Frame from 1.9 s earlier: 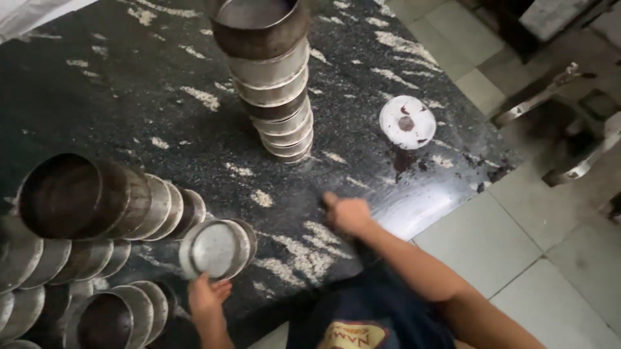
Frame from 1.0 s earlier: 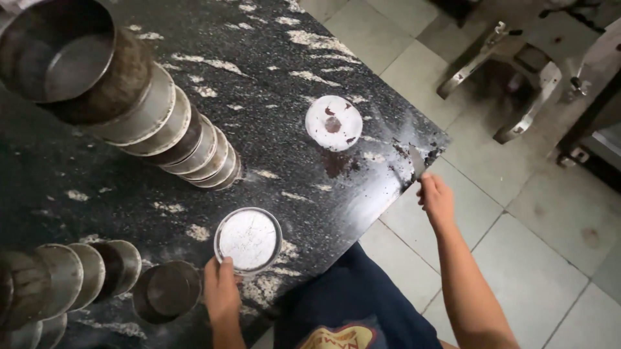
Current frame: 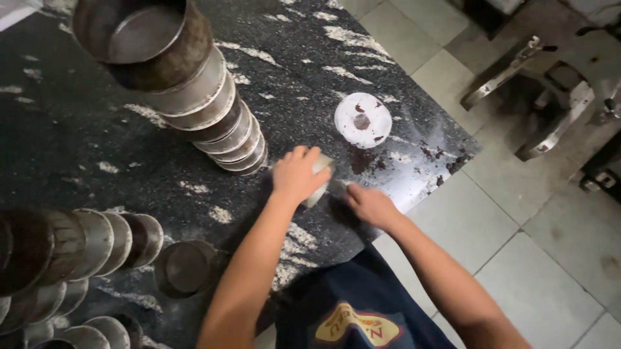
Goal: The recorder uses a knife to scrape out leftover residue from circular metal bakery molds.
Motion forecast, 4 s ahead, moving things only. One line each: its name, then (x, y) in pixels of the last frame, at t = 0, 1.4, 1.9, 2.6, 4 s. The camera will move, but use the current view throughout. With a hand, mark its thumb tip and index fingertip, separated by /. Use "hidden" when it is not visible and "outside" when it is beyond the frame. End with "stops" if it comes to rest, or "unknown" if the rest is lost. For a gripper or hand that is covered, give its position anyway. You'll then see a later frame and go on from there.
small silver round cake mold: (316, 180) (314, 178) (310, 184) (303, 180) (296, 192)
black-handled knife: (349, 188) (319, 207) (335, 187) (332, 218) (321, 188)
left hand: (324, 170)/(315, 148) (323, 174)/(320, 154) (318, 181)/(314, 159) (307, 191)/(295, 161) (303, 190)/(287, 175)
right hand: (349, 198)/(353, 198) (321, 204)/(326, 210) (332, 203)/(336, 205) (315, 212)/(320, 219) (314, 202)/(318, 198)

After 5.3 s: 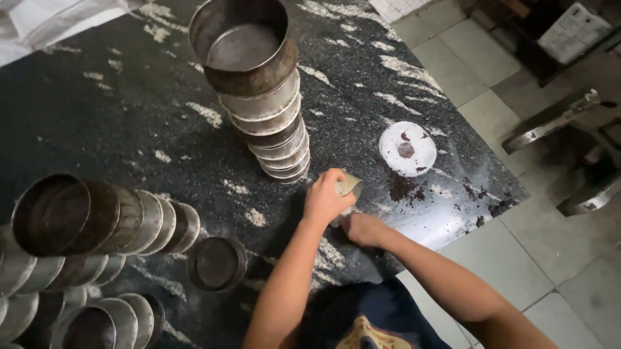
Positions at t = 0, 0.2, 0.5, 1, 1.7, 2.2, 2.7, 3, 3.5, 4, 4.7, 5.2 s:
small silver round cake mold: (344, 197) (343, 200) (343, 197) (342, 199) (336, 208) (340, 206) (346, 200) (347, 198) (348, 198) (344, 195) (348, 192) (339, 204)
black-handled knife: (346, 220) (348, 220) (350, 219) (348, 225) (360, 215) (346, 235) (350, 235) (346, 233) (367, 209) (366, 220) (353, 221) (361, 208)
left hand: (349, 194)/(338, 178) (349, 195)/(338, 179) (349, 196)/(339, 180) (346, 201)/(337, 181) (339, 207)/(333, 192) (344, 206)/(338, 189) (347, 202)/(342, 184) (350, 199)/(343, 182) (350, 198)/(344, 180) (349, 197)/(343, 180) (347, 195)/(344, 178) (347, 207)/(335, 186)
right hand: (353, 224)/(357, 227) (354, 219)/(359, 222) (354, 227)/(356, 227) (349, 229)/(351, 232) (349, 232)/(352, 237) (348, 238)/(349, 244) (356, 227)/(363, 234) (355, 224)/(361, 230) (361, 225)/(362, 232) (352, 226)/(361, 237) (357, 212)/(364, 220) (355, 223)/(358, 228)

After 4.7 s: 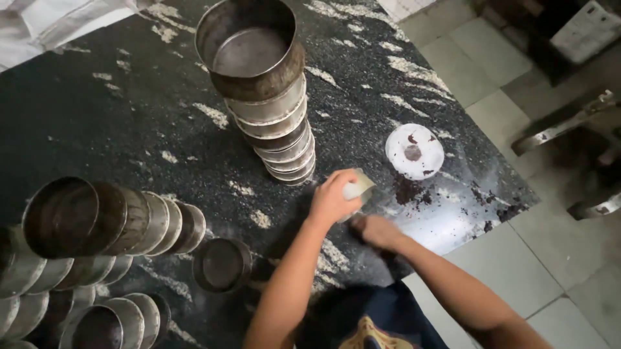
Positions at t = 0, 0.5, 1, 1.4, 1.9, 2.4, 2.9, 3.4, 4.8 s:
small silver round cake mold: (356, 193) (346, 205) (350, 203) (352, 206) (351, 205) (344, 212) (345, 207) (347, 208) (339, 207)
black-handled knife: (360, 222) (368, 209) (352, 234) (371, 209) (359, 235) (358, 231) (366, 212) (347, 243) (359, 208)
left hand: (355, 196)/(352, 178) (354, 208)/(343, 186) (358, 198)/(349, 181) (354, 200)/(347, 183) (354, 204)/(348, 184) (349, 213)/(338, 195) (349, 209)/(341, 192) (352, 208)/(342, 192) (346, 214)/(335, 193)
right hand: (364, 213)/(371, 221) (362, 224)/(365, 229) (351, 231)/(359, 243) (359, 222)/(367, 230) (352, 230)/(359, 240) (356, 225)/(362, 225) (362, 233)/(361, 235) (353, 236)/(360, 242) (355, 224)/(361, 227)

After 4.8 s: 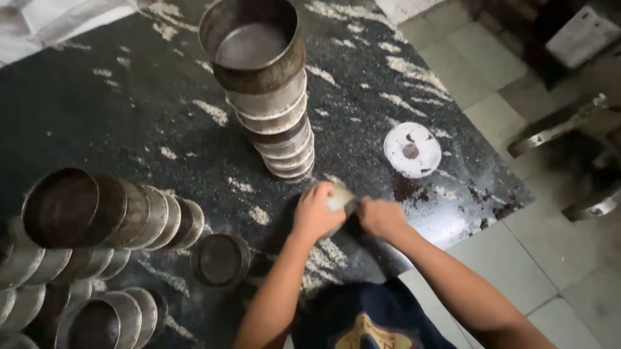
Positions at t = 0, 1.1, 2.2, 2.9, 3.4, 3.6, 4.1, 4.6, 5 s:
small silver round cake mold: (337, 204) (346, 199) (348, 206) (344, 204) (336, 197) (336, 196) (348, 188) (344, 193) (359, 207)
black-handled knife: (356, 206) (346, 232) (363, 212) (359, 217) (352, 230) (378, 256) (365, 250) (386, 242) (399, 245)
left hand: (343, 210)/(333, 189) (350, 198)/(338, 183) (350, 207)/(343, 187) (344, 206)/(336, 189) (332, 188)/(316, 180) (330, 189)/(315, 181) (351, 202)/(336, 181) (354, 197)/(332, 174) (353, 227)/(351, 203)
right hand: (352, 221)/(358, 224) (351, 228)/(356, 238) (356, 230)/(354, 233) (348, 224)/(353, 229) (357, 247)/(348, 217) (386, 269)/(362, 242) (372, 255)/(363, 237) (378, 245)/(376, 230) (392, 239)/(393, 245)

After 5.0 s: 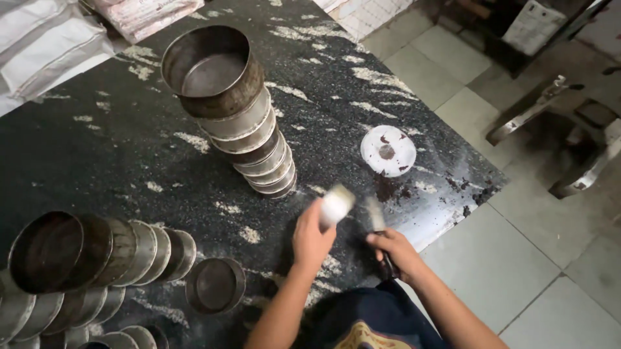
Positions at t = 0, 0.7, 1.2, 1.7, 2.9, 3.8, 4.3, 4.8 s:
small silver round cake mold: (336, 207) (354, 222) (345, 232) (345, 236) (339, 237) (342, 230) (341, 229) (332, 202)
black-handled knife: (381, 238) (356, 237) (351, 250) (357, 250) (346, 259) (350, 252) (351, 257) (363, 251)
left hand: (333, 227)/(327, 204) (342, 221)/(333, 202) (343, 225)/(334, 201) (342, 232)/(333, 207) (333, 235)/(323, 209) (334, 235)/(325, 212) (336, 230)/(328, 207) (330, 200)/(319, 180)
right hand: (374, 234)/(376, 239) (360, 245)/(352, 209) (353, 259)/(340, 225) (356, 262)/(340, 228) (351, 260)/(341, 224) (352, 257)/(346, 221) (349, 262)/(339, 230) (362, 259)/(370, 250)

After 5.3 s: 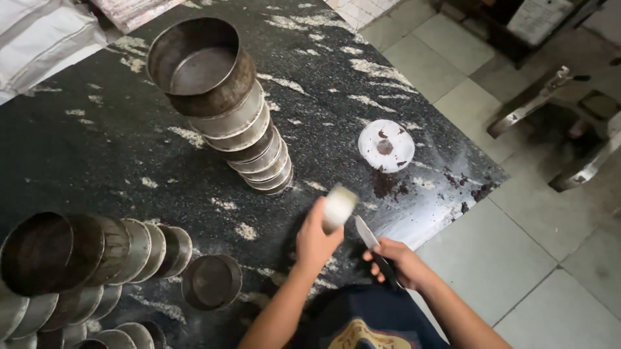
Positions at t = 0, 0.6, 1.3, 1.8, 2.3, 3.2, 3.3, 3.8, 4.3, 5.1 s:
small silver round cake mold: (338, 209) (351, 218) (338, 223) (348, 228) (355, 230) (353, 231) (354, 218) (354, 230) (351, 239) (363, 229)
black-handled knife: (376, 251) (368, 242) (363, 245) (361, 246) (355, 246) (365, 255) (378, 243) (364, 249) (359, 256) (366, 242)
left hand: (340, 236)/(334, 207) (344, 233)/(334, 207) (340, 237)/(330, 207) (340, 242)/(331, 211) (346, 237)/(331, 199) (350, 242)/(339, 207) (348, 242)/(338, 210) (347, 238)/(341, 211) (349, 240)/(344, 208) (356, 235)/(350, 211)
right hand: (378, 244)/(370, 245) (361, 225)/(352, 215) (351, 230)/(346, 238) (356, 234)/(349, 229) (354, 241)/(347, 232) (355, 245)/(351, 245) (367, 227)/(359, 225) (362, 235)/(353, 230) (352, 256)/(348, 253) (367, 240)/(360, 239)

